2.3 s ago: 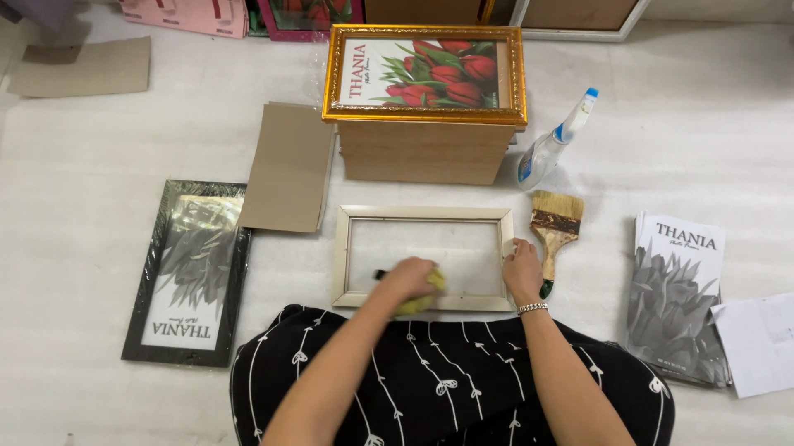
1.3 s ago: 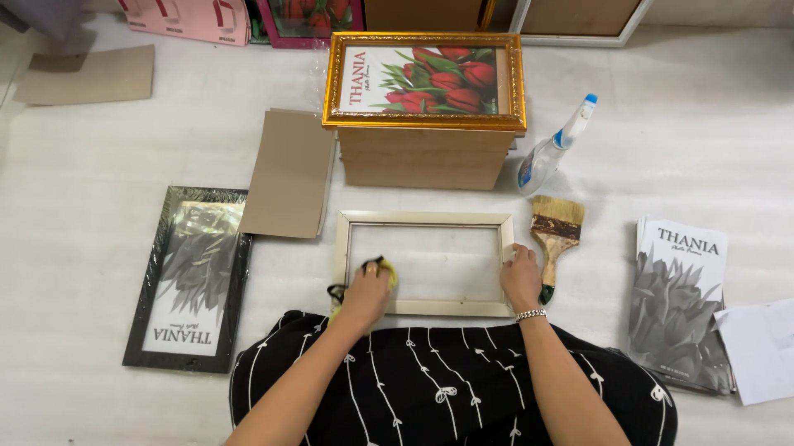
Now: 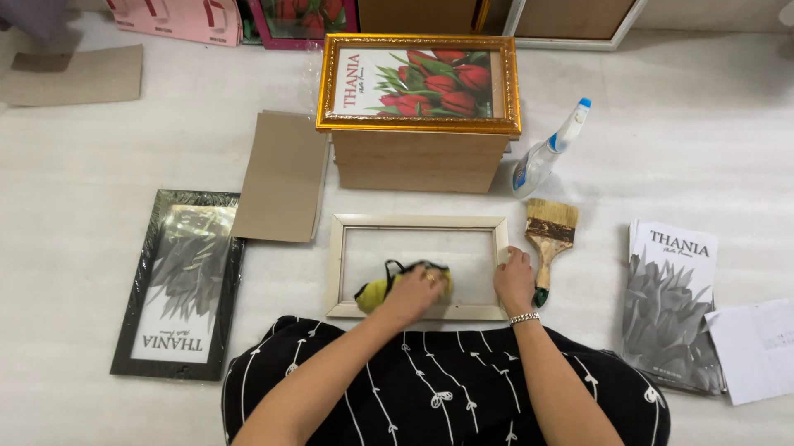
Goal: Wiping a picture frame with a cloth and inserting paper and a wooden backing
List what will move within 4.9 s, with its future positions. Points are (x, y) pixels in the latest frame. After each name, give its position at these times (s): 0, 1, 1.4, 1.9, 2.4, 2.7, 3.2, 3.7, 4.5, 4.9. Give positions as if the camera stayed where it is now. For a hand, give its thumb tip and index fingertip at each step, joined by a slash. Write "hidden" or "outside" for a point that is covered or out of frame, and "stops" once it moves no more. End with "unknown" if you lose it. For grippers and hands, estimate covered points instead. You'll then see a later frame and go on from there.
yellow cloth with black trim: (392, 287) (432, 254) (435, 289) (445, 258) (433, 266) (433, 257) (393, 255) (386, 285) (362, 273) (353, 291)
left hand: (433, 290)/(440, 284) (473, 250)/(474, 246) (476, 289)/(479, 289) (484, 248)/(491, 234) (482, 270)/(483, 272) (476, 254)/(478, 255) (427, 251)/(436, 237) (413, 282)/(423, 279) (370, 276)/(381, 256) (378, 277)/(375, 263)

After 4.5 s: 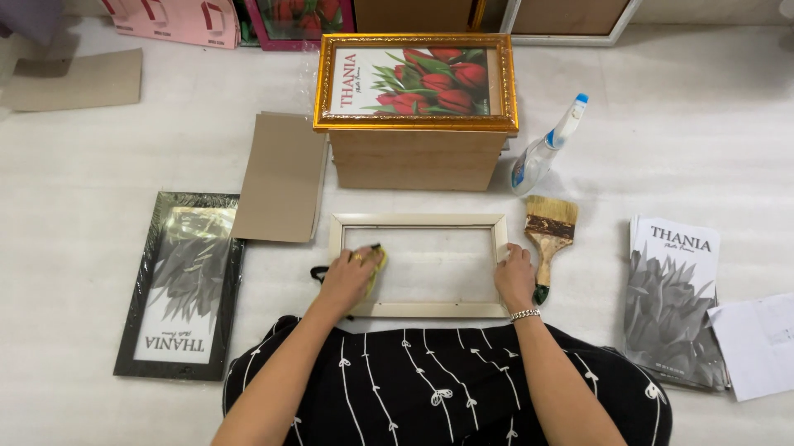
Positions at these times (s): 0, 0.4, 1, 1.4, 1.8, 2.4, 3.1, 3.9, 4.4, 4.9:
yellow cloth with black trim: (360, 273) (352, 290) (345, 263) (344, 297) (346, 261) (359, 260) (390, 254) (427, 260) (437, 257) (439, 278)
left hand: (368, 275)/(378, 255) (376, 276)/(373, 262) (362, 245)/(359, 234) (365, 281)/(361, 270) (366, 250)/(359, 235) (392, 246)/(396, 233) (427, 242)/(434, 237) (463, 251)/(465, 252) (476, 244)/(480, 235) (485, 270)/(487, 267)

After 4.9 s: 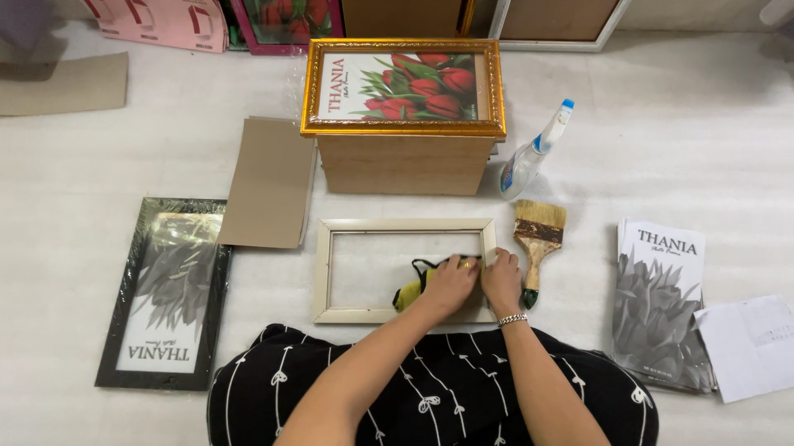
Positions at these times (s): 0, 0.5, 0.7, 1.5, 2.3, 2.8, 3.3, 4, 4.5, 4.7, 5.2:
yellow cloth with black trim: (427, 284) (430, 279) (426, 302) (318, 302) (341, 278) (344, 275) (384, 284) (367, 283) (392, 290) (428, 291) (325, 296)
left hand: (472, 274)/(474, 272) (476, 270)/(478, 265) (474, 311)/(477, 312) (342, 301)/(356, 297) (369, 265)/(370, 252) (366, 255)/(363, 241) (401, 256)/(392, 245) (397, 270)/(401, 253) (424, 259)/(421, 253) (469, 278)/(471, 278) (355, 282)/(359, 274)

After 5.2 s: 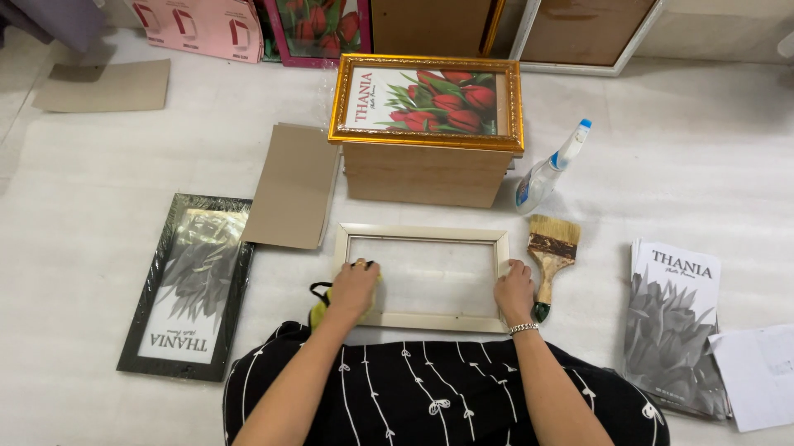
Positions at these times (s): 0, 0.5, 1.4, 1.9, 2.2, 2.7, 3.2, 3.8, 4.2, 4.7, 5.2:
yellow cloth with black trim: (337, 294) (435, 291) (427, 289) (362, 294) (347, 297) (444, 298) (329, 307) (434, 293) (439, 308) (430, 304) (339, 288)
left hand: (368, 282)/(372, 274) (478, 284)/(481, 283) (468, 291)/(469, 294) (396, 294)/(399, 293) (382, 294)/(384, 294) (478, 306)/(480, 306) (358, 298)/(362, 288) (463, 288)/(462, 275) (412, 283)/(409, 260) (329, 284)/(321, 272) (327, 280)/(323, 269)
right hand: (504, 281)/(510, 266) (503, 279)/(510, 264) (503, 279)/(510, 264) (503, 280)/(509, 265) (504, 280)/(511, 265) (507, 281)/(514, 264) (504, 281)/(511, 266) (502, 279)/(511, 264) (424, 308)/(436, 275) (457, 287)/(471, 258) (367, 294)/(354, 265)

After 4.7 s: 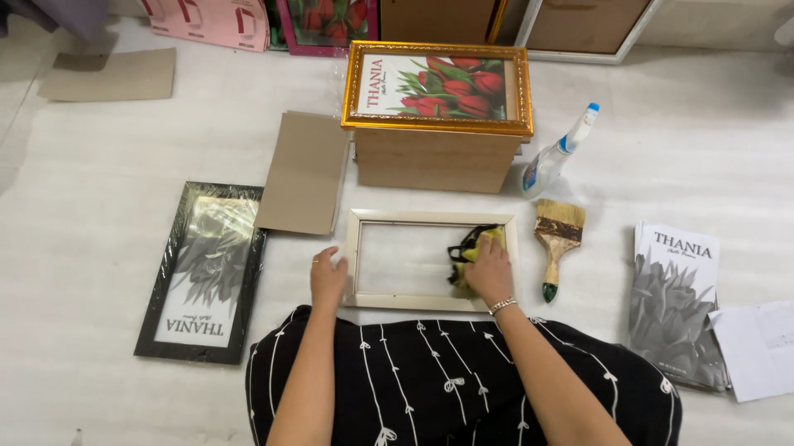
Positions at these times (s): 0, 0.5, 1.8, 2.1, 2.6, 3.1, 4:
yellow cloth with black trim: (478, 256) (383, 260) (543, 254) (576, 255) stops
paper sheet with grey tulip print: (675, 304) (675, 304) (675, 304) (675, 304) (647, 238) (630, 231) (466, 238)
left hand: (347, 262)/(338, 251) (345, 258)/(340, 247) (354, 263)/(342, 245) (358, 263)/(345, 244) (367, 263)/(362, 244) (414, 273)/(419, 259) (416, 251)/(400, 223)
right hand: (472, 265)/(486, 236) (384, 272)/(371, 244) (550, 255)/(546, 229) (581, 236)/(588, 212) (599, 229)/(633, 219) (597, 217)/(596, 218) (487, 249)/(483, 235)

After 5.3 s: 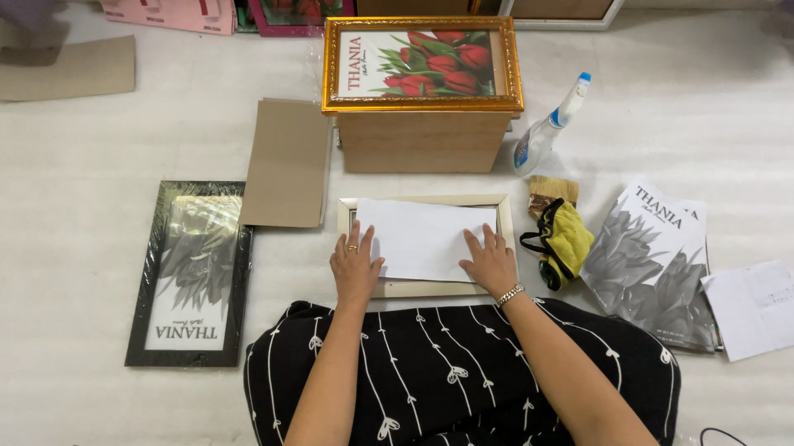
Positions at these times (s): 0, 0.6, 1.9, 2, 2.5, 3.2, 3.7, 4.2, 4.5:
wooden backing board: (421, 144) (421, 144) (421, 144) (421, 144) (421, 144) (421, 144) (388, 138) (394, 184) (402, 228)
left hand: (381, 261)/(371, 230) (379, 273)/(370, 242) (371, 267)/(363, 236) (373, 272)/(366, 239) (375, 274)/(367, 239) (353, 247)/(328, 235) (348, 246)/(328, 236) (320, 237)/(335, 234) (340, 243)/(338, 233)
right hand: (462, 262)/(468, 231) (463, 259)/(465, 229) (462, 262)/(463, 230) (463, 267)/(462, 235) (464, 265)/(464, 237) (445, 163)/(442, 133) (451, 153)/(443, 116) (444, 195)/(445, 194) (449, 247)/(430, 243)

